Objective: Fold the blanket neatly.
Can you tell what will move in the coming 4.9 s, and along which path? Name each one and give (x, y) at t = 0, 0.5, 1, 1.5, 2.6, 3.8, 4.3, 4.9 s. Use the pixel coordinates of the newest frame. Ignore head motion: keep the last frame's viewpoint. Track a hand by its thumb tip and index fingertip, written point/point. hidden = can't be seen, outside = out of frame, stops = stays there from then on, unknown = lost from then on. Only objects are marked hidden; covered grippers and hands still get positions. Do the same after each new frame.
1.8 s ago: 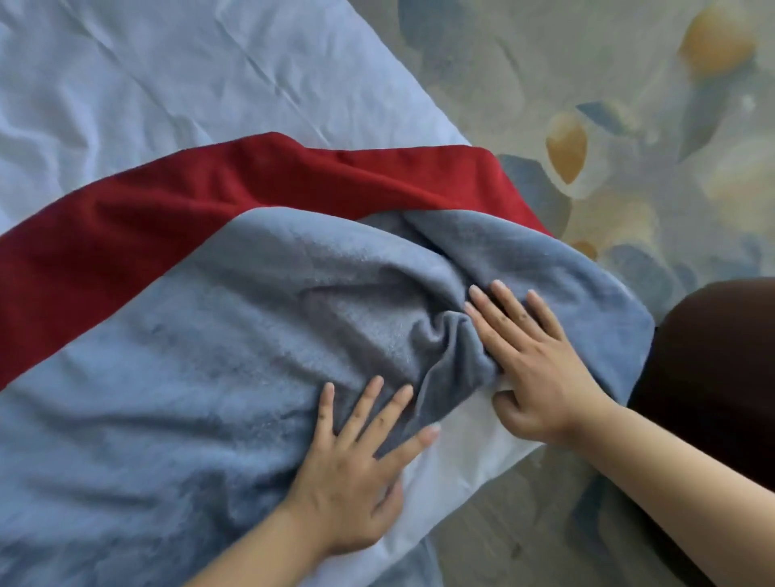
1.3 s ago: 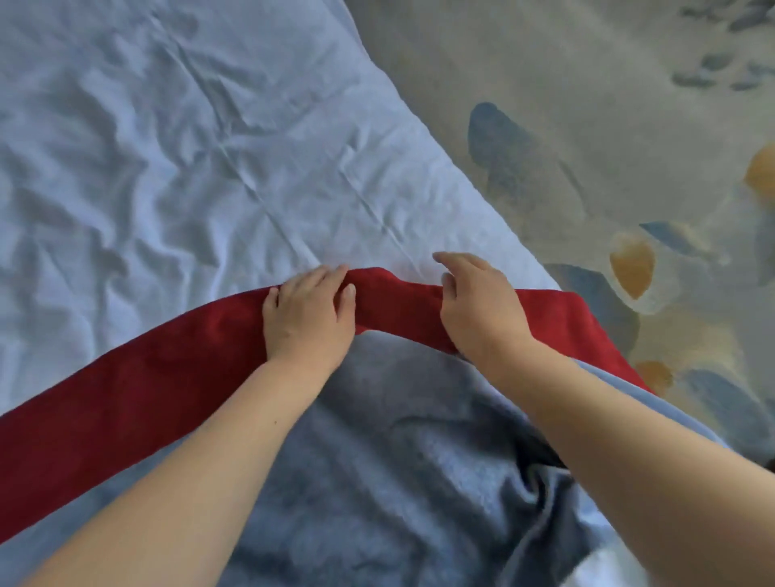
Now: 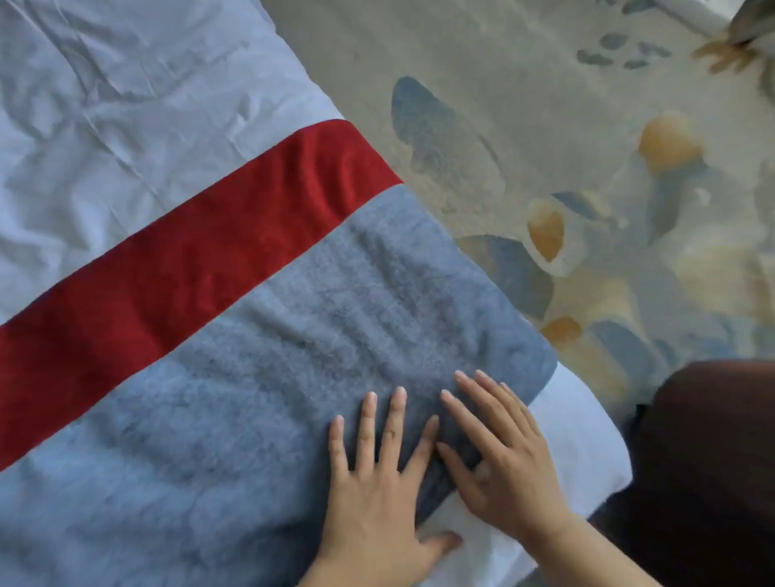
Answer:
blue-grey blanket with red stripe: (206, 399) (246, 405) (139, 459) outside (57, 505) outside outside outside
left hand: (454, 539)/(423, 427) (418, 553)/(443, 473) (441, 521)/(447, 443) outside (187, 533)/(154, 469) outside outside outside
right hand: (441, 445)/(447, 389) (487, 459)/(465, 459) (406, 465)/(389, 406) (249, 582)/(223, 527) (353, 389)/(355, 337) outside outside outside

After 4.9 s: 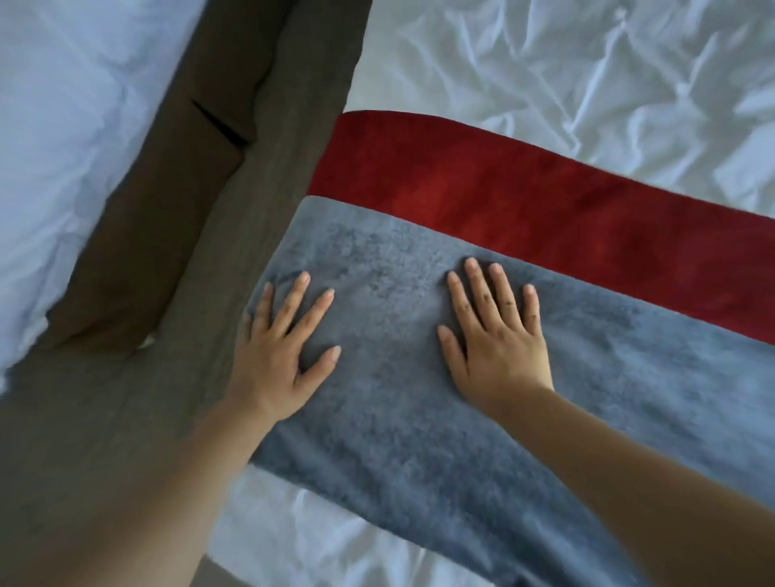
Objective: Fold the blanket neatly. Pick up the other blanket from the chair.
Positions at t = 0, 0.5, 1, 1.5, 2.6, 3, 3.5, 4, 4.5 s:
blue-grey blanket with red stripe: (569, 351) (684, 374) outside outside hidden hidden hidden hidden hidden
left hand: (336, 348)/(329, 298) (429, 260)/(423, 206) (630, 439)/(645, 371) (565, 526)/(563, 457) unknown
right hand: (447, 327)/(459, 278) (564, 285)/(583, 239) (623, 415)/(630, 354) (686, 539)/(707, 480) unknown

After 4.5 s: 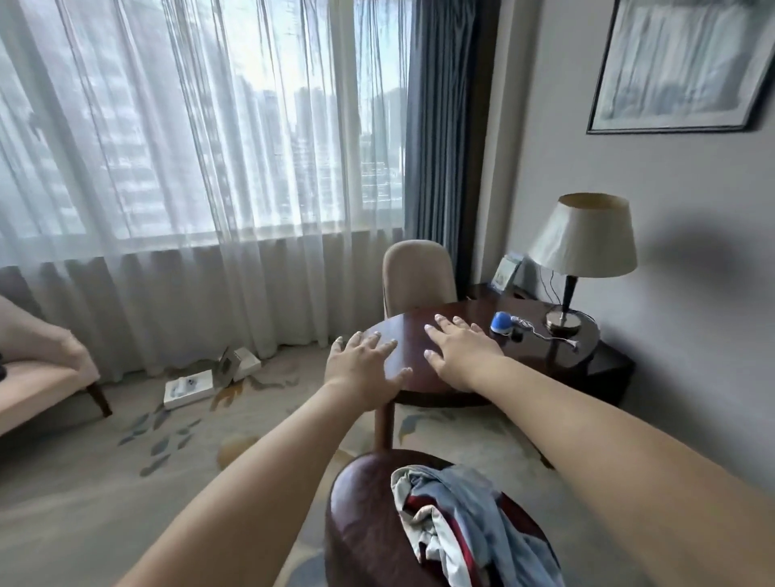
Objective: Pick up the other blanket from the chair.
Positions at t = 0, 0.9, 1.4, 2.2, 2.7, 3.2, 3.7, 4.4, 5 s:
blue-grey blanket with red stripe and beige backing: (466, 520) (466, 520) (466, 520) (467, 513) (418, 377) (305, 302) outside hidden hidden
left hand: (411, 367)/(394, 337) (498, 381)/(493, 360) (476, 521)/(474, 483) (456, 521)/(465, 502) (406, 380)/(414, 372) (292, 292)/(296, 276) outside unknown
right hand: (426, 347)/(428, 322) (510, 365)/(507, 349) (470, 517)/(476, 484) (477, 518)/(472, 508) (432, 377)/(423, 367) (319, 287)/(306, 276) outside unknown

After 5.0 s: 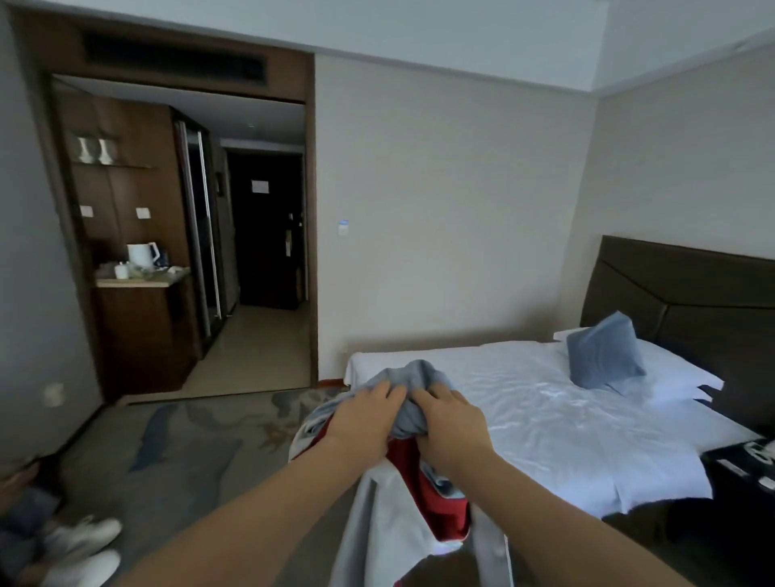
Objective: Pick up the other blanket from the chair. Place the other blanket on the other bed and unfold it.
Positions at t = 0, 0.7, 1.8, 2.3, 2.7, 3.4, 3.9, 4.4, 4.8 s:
blue-grey blanket with red stripe and beige backing: (406, 460) (327, 337) (348, 266) (422, 273) (449, 280) (449, 304) (443, 342) (451, 398) (448, 427)
left hand: (387, 425)/(400, 391) (316, 323)/(325, 304) (348, 259)/(352, 252) (425, 267)/(433, 264) (452, 275)/(460, 270) (459, 290)/(465, 291) (447, 326)/(450, 328) (428, 391)/(439, 393) (431, 421)/(450, 413)
right hand: (419, 424)/(409, 394) (335, 315)/(329, 304) (355, 258)/(355, 254) (426, 270)/(431, 265) (450, 274)/(456, 271) (462, 296)/(467, 293) (461, 341)/(467, 332) (429, 400)/(435, 399) (398, 437)/(409, 436)

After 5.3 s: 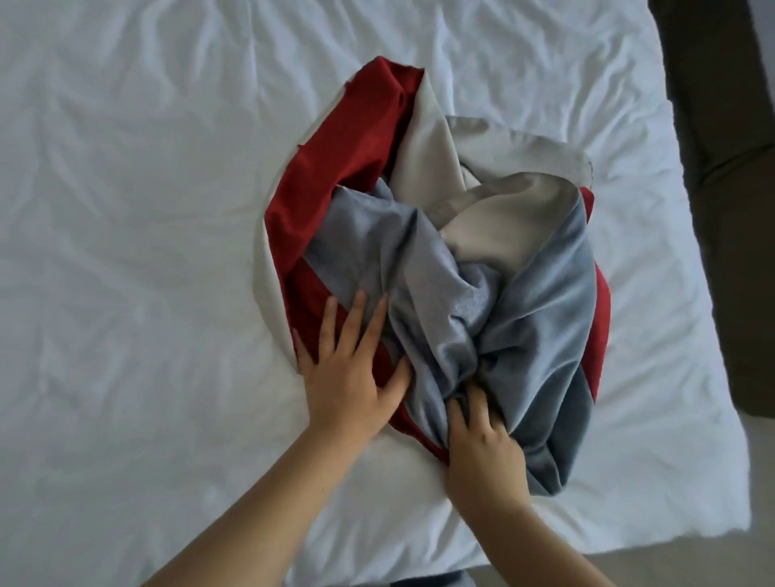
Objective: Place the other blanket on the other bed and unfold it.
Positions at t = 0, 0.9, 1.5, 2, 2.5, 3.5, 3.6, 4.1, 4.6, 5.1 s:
blue-grey blanket with red stripe and beige backing: (436, 284) (236, 244) (295, 269) (270, 276) (62, 255) (189, 223) (211, 227) (346, 285) (299, 304) (194, 319)
left hand: (408, 362)/(385, 304) (132, 214)/(146, 191) (404, 477)/(393, 406) (255, 455)/(254, 464) outside (272, 311)/(250, 230) (289, 310)/(290, 235) (393, 340)/(423, 307) (331, 345)/(352, 305) (83, 445)/(73, 380)
right hand: (460, 477)/(451, 428) (108, 312)/(146, 308) (417, 404)/(398, 372) (281, 459)/(301, 393) outside (299, 280)/(281, 250) (321, 281)/(306, 259) (560, 332)/(540, 310) (378, 412)/(338, 367) (126, 408)/(98, 390)

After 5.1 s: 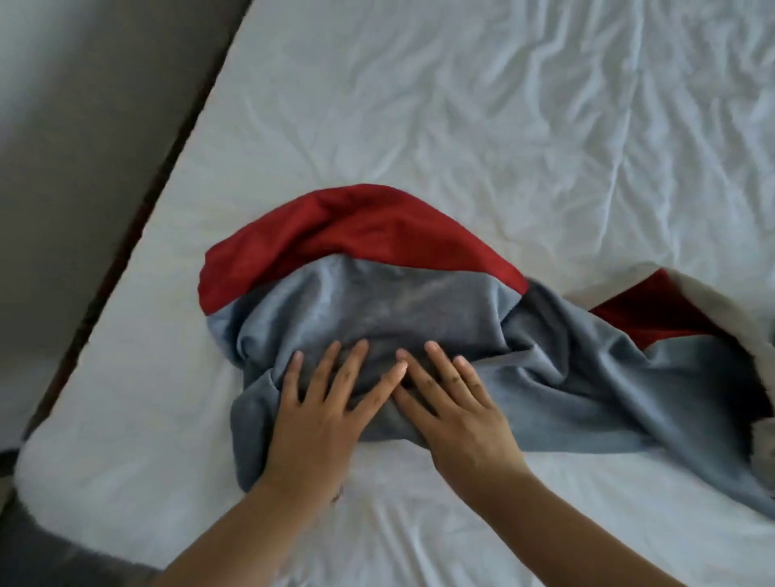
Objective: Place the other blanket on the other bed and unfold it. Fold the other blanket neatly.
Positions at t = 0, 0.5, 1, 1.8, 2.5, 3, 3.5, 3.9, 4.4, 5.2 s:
blue-grey blanket with red stripe and beige backing: (545, 357) (381, 314) (426, 338) (503, 395) (514, 297) (448, 261) (309, 185) (296, 227) (271, 227) (229, 272)
left hand: (351, 422)/(387, 361) (66, 207)/(92, 163) (286, 354)/(316, 273) (493, 314)/(499, 308) (468, 259)/(466, 215) (338, 159)/(342, 140) (169, 77)/(179, 60) (193, 198)/(177, 149) (175, 254)/(159, 212) (107, 356)/(113, 323)
right hand: (433, 412)/(398, 378) (261, 357)/(180, 282) (277, 408)/(264, 381) (539, 353)/(537, 343) (473, 249)/(468, 209) (367, 189)/(371, 143) (242, 108)/(209, 67) (199, 199)/(199, 160) (199, 211)/(206, 169) (207, 361)/(154, 341)

